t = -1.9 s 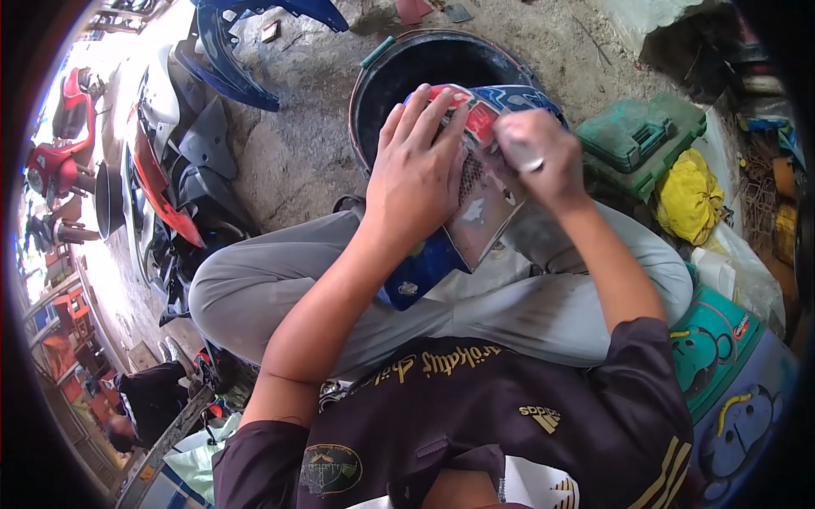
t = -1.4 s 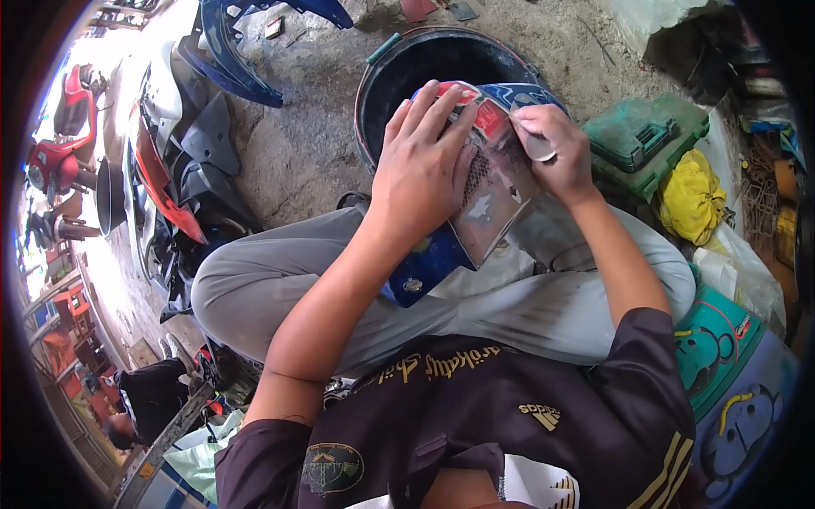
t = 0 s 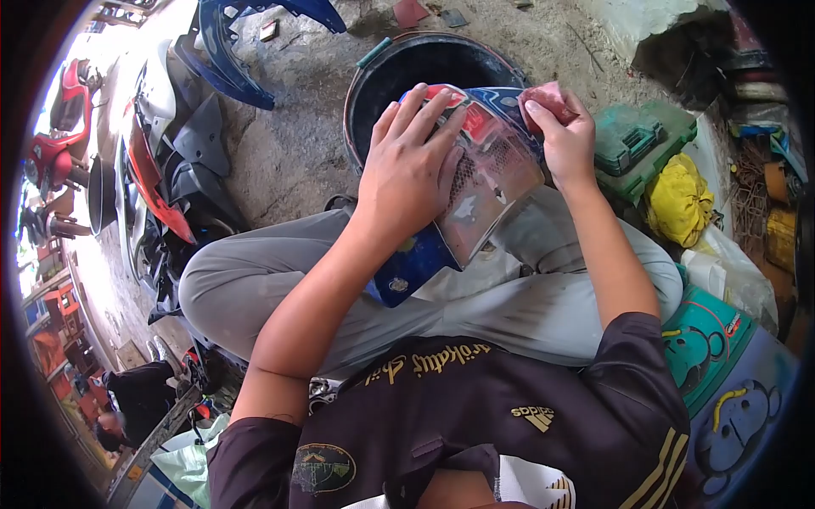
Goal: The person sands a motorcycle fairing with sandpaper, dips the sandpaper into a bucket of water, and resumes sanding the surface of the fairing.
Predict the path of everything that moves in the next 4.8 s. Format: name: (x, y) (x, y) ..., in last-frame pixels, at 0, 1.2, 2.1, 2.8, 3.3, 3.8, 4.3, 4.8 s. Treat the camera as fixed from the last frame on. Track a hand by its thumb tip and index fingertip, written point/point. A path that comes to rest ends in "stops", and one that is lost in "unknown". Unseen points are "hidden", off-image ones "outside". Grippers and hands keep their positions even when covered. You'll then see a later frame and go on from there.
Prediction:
blue motorcycle fairing with red decals: (469, 176) (402, 127) (400, 99) (397, 99) (395, 99) stops
left hand: (449, 151)/(464, 114) (395, 133)/(315, 71) (409, 135)/(408, 97) stops
right hand: (532, 100)/(533, 97) (536, 105)/(529, 97) (465, 139)/(464, 138) (463, 136)/(456, 129) (458, 151)/(454, 144) (470, 173)/(460, 169) (476, 175)/(474, 166) (474, 168)/(472, 164)

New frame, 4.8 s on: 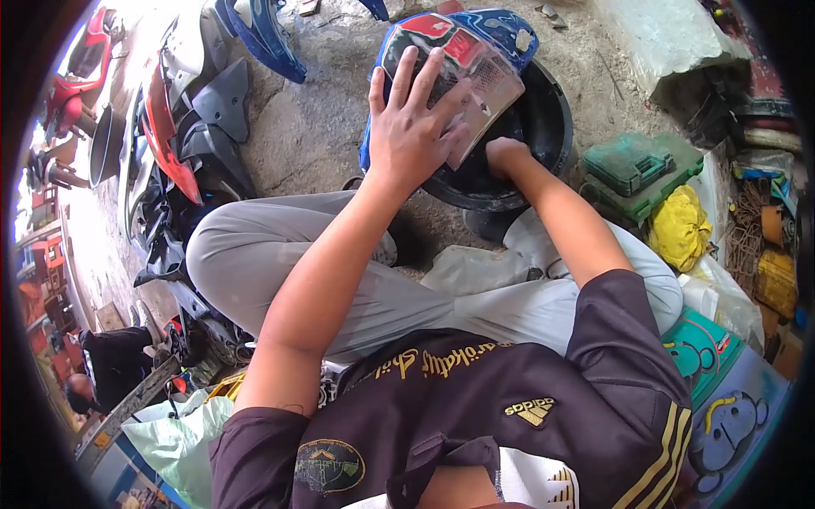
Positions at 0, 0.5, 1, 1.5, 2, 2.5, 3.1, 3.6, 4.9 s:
blue motorcycle fairing with red decals: (451, 87) (452, 86) (453, 91) (467, 106) (490, 160) (510, 164) (516, 167) stops
reddish piece of sandpaper: hidden (481, 180) (533, 158) (544, 142) (551, 138) (537, 137) (553, 129) hidden hidden
left hand: (459, 125)/(471, 84) (458, 127)/(470, 84) (449, 101)/(408, 39) (460, 124)/(386, 38) (479, 152)/(446, 70) (509, 179)/(520, 128) (513, 184)/(523, 133) (513, 187)/(519, 139) (518, 194)/(522, 151)
right hand: (498, 169)/(496, 166) (481, 178)/(472, 177) (539, 152)/(526, 137) (538, 146)/(536, 128) (544, 136)/(543, 119) (543, 147)/(539, 130) (549, 139)/(540, 123) (546, 145)/(543, 133) (553, 137)/(548, 125)

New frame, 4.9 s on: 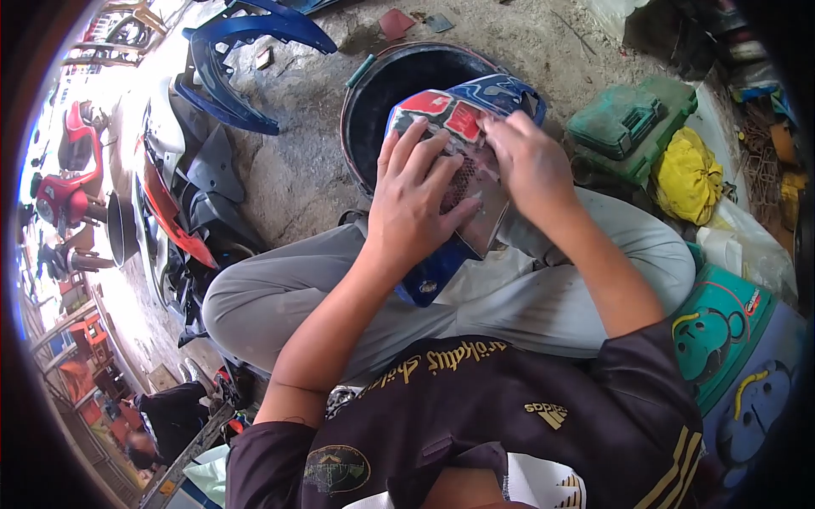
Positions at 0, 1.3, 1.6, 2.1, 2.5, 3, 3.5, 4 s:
reddish piece of sandpaper: hidden (493, 106) (494, 109) (482, 123) (483, 127) (479, 135) stops
right hand: (495, 132)/(487, 120) (493, 120)/(484, 109) (498, 129)/(488, 117) (488, 127)/(478, 112) (486, 149)/(472, 129) (487, 142)/(475, 125) (487, 149)/(471, 136) (488, 140)/(471, 127)

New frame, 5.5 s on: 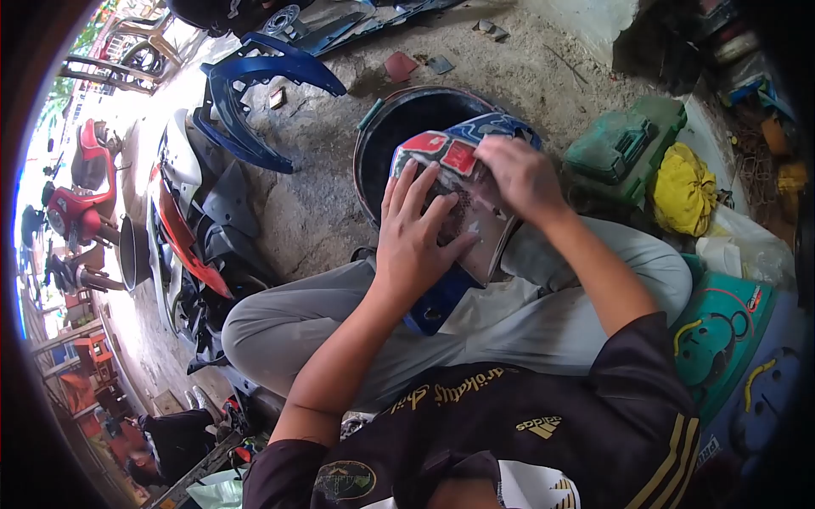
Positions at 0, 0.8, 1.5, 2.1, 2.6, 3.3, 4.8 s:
left hand: (469, 238)/(453, 201) (472, 244)/(457, 201) (468, 257)/(457, 200) (470, 255)/(458, 200) (471, 254)/(453, 203) (463, 250)/(448, 204) (460, 260)/(448, 211)
right hand: (488, 171)/(475, 161) (484, 175)/(472, 165) (498, 167)/(484, 158) (493, 168)/(479, 159) (486, 172)/(475, 158) (480, 180)/(467, 173) (474, 186)/(467, 174)

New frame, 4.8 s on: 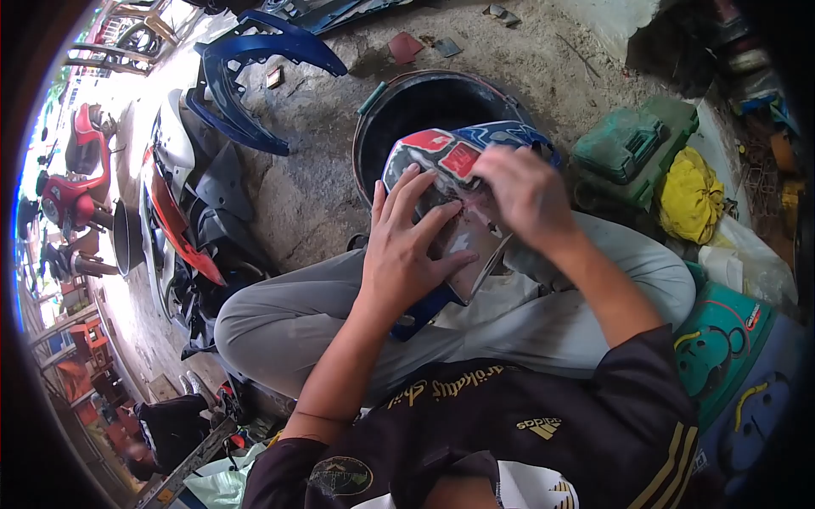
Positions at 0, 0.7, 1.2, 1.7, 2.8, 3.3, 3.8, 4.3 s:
reddish piece of sandpaper: hidden (496, 159) (497, 156) (494, 160) (466, 192) (460, 204) (465, 190) (461, 200)
left hand: (465, 261)/(455, 209) (468, 267)/(447, 215) (470, 265)/(448, 205) (475, 256)/(446, 175) stops
right hand: (485, 184)/(478, 171) (495, 192)/(483, 177) (500, 177)/(491, 161) (498, 186)/(484, 166) (487, 201)/(476, 190) (488, 203)/(475, 193) (484, 201)/(474, 187) (490, 208)/(476, 195)

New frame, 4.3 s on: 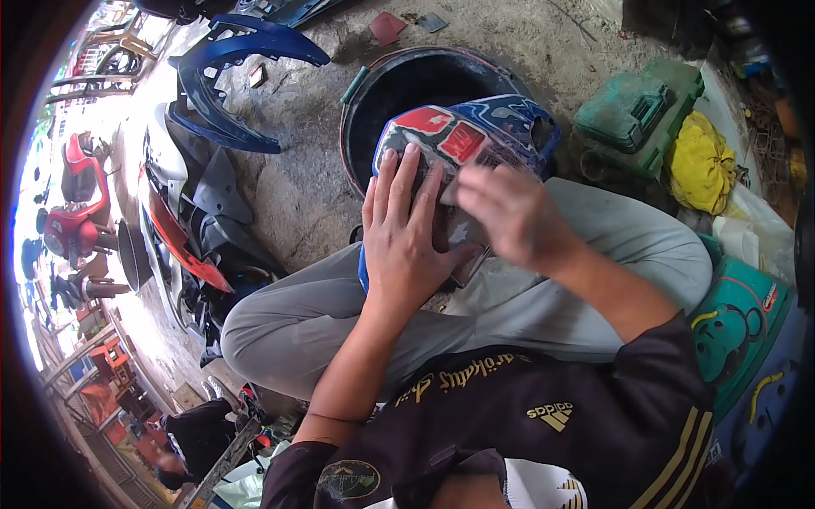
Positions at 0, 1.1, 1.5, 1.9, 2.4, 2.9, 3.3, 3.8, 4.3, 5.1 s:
reddish piece of sandpaper: (456, 188) (470, 166) (468, 165) (474, 159) (455, 184) (458, 179) (493, 128) (484, 147) (461, 174) (460, 178)
right hand: (489, 193)/(472, 182) (492, 174)/(475, 158) (491, 179)/(473, 165) (496, 169)/(479, 155) (485, 183)/(471, 168) (488, 181)/(467, 169) (493, 159)/(476, 142) (496, 159)/(479, 144) (481, 181)/(469, 165) (482, 183)/(472, 169)

